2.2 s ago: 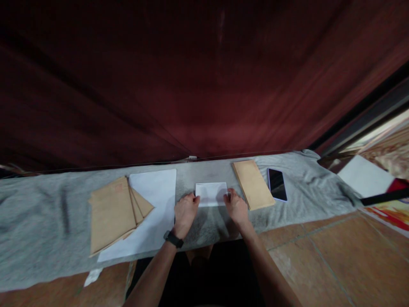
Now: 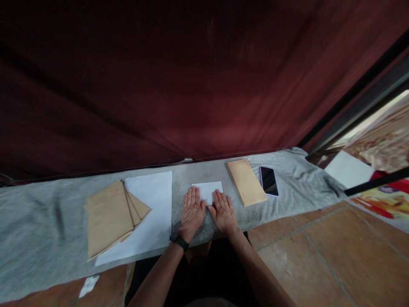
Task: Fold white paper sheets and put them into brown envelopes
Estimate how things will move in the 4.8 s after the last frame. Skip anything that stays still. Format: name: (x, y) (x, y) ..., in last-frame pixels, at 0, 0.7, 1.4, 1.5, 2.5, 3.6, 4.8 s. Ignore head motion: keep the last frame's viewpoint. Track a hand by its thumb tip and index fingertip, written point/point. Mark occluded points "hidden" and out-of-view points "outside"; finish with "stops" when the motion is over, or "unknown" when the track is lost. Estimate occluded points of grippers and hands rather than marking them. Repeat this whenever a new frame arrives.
left hand: (202, 203)/(198, 190) (209, 220)/(207, 204) (202, 218)/(197, 204) (202, 215)/(198, 202) (203, 199)/(204, 188) (209, 198)/(209, 187) (200, 199)/(196, 187)
right hand: (210, 208)/(213, 194) (215, 208)/(218, 195) (217, 213)/(219, 200) (217, 213)/(219, 200) (206, 196)/(206, 188) (214, 195)/(218, 185) (216, 195)/(221, 185)

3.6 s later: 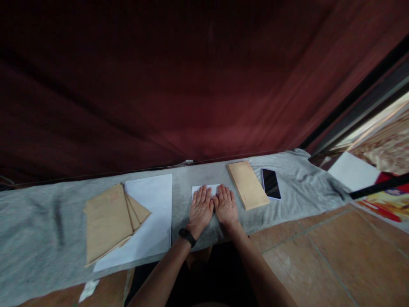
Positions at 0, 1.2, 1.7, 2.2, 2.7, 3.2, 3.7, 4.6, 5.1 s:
left hand: (210, 201)/(210, 190) (201, 202)/(197, 190) (204, 201)/(197, 190) (209, 204)/(196, 190) (198, 206)/(193, 194) (195, 208)/(193, 196) (209, 223)/(205, 209) (203, 201)/(201, 190) (198, 197)/(196, 188)
right hand: (216, 199)/(219, 188) (217, 199)/(222, 188) (213, 211)/(217, 198) (216, 211)/(221, 198) (213, 212)/(217, 197) (216, 215)/(220, 200) (217, 218)/(216, 206) (212, 199)/(214, 188) (215, 198)/(218, 187)

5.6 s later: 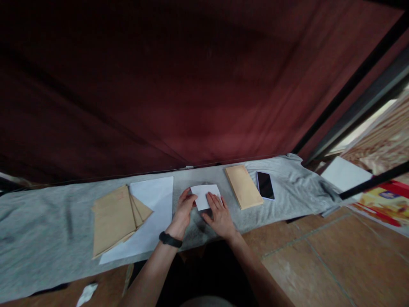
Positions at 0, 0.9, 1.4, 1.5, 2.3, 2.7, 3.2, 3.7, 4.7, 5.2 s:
left hand: (197, 196)/(195, 189) (190, 200)/(185, 185) (191, 202)/(189, 190) (198, 208)/(196, 195) (200, 224)/(190, 211) (209, 214)/(207, 203) (207, 211)/(199, 199) (206, 207)/(202, 194) (198, 207)/(195, 195) (198, 207)/(192, 195)
right hand: (205, 212)/(207, 196) (220, 207)/(217, 199) (206, 217)/(204, 205) (206, 217)/(203, 205) (211, 220)/(212, 205) (212, 215)/(210, 204) (209, 211)/(208, 199) (210, 211)/(210, 198) (203, 206)/(203, 196) (209, 202)/(210, 191)

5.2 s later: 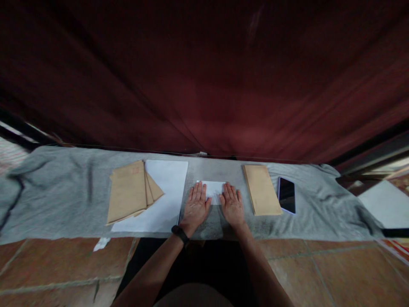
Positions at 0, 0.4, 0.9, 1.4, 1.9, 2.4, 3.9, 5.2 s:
left hand: (209, 200)/(205, 186) (219, 199)/(219, 190) (226, 198)/(229, 190) (228, 190)/(227, 182) (214, 202)/(210, 188) (212, 197)/(215, 187) (207, 208)/(200, 191) (229, 196)/(228, 185)
right hand: (221, 197)/(224, 185) (228, 200)/(226, 191) (228, 210)/(224, 201) (228, 210)/(224, 201) (228, 210)/(224, 200) (215, 196)/(214, 187) (226, 197)/(229, 185) (222, 215)/(221, 203)

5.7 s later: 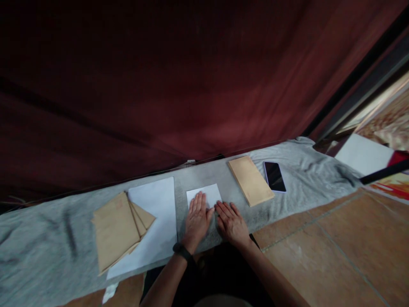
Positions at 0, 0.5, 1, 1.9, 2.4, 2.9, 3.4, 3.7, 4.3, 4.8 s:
left hand: (211, 210)/(205, 195) (210, 216)/(204, 201) (206, 218)/(195, 205) (211, 230)/(198, 216) (211, 230)/(199, 216) (209, 229)/(199, 214) (222, 206)/(218, 194) (214, 200)/(207, 189) (202, 205)/(194, 194) (202, 205)/(192, 194)
right hand: (219, 219)/(214, 206) (219, 219)/(214, 207) (219, 220)/(214, 207) (191, 211)/(188, 203) (190, 206)/(188, 195) (216, 213)/(215, 200) (220, 214)/(215, 200) (217, 213)/(215, 201) (211, 206)/(209, 196) (213, 198)/(216, 187)

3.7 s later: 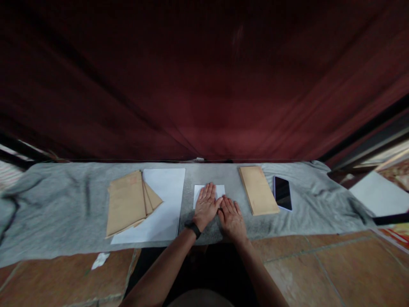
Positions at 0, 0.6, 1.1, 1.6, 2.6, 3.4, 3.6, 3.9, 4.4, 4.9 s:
folded white paper sheet: (210, 196) (209, 197) (210, 196) (211, 198) (215, 204) stops
left hand: (220, 199)/(215, 187) (208, 201)/(202, 188) (208, 201)/(201, 188) (209, 201)/(201, 188) (207, 199)/(209, 198) (213, 212)/(216, 200) (217, 222)/(217, 206) (218, 231)/(217, 210) (216, 233)/(212, 209) (210, 224)/(211, 207)
right hand: (221, 212)/(221, 200) (216, 204)/(216, 194) (219, 197)/(224, 187) (224, 198)/(223, 195) (219, 219)/(215, 210) (217, 220)/(214, 208) (218, 221)/(215, 208) (218, 222)/(217, 208) (225, 222)/(227, 207) (212, 216)/(211, 203)

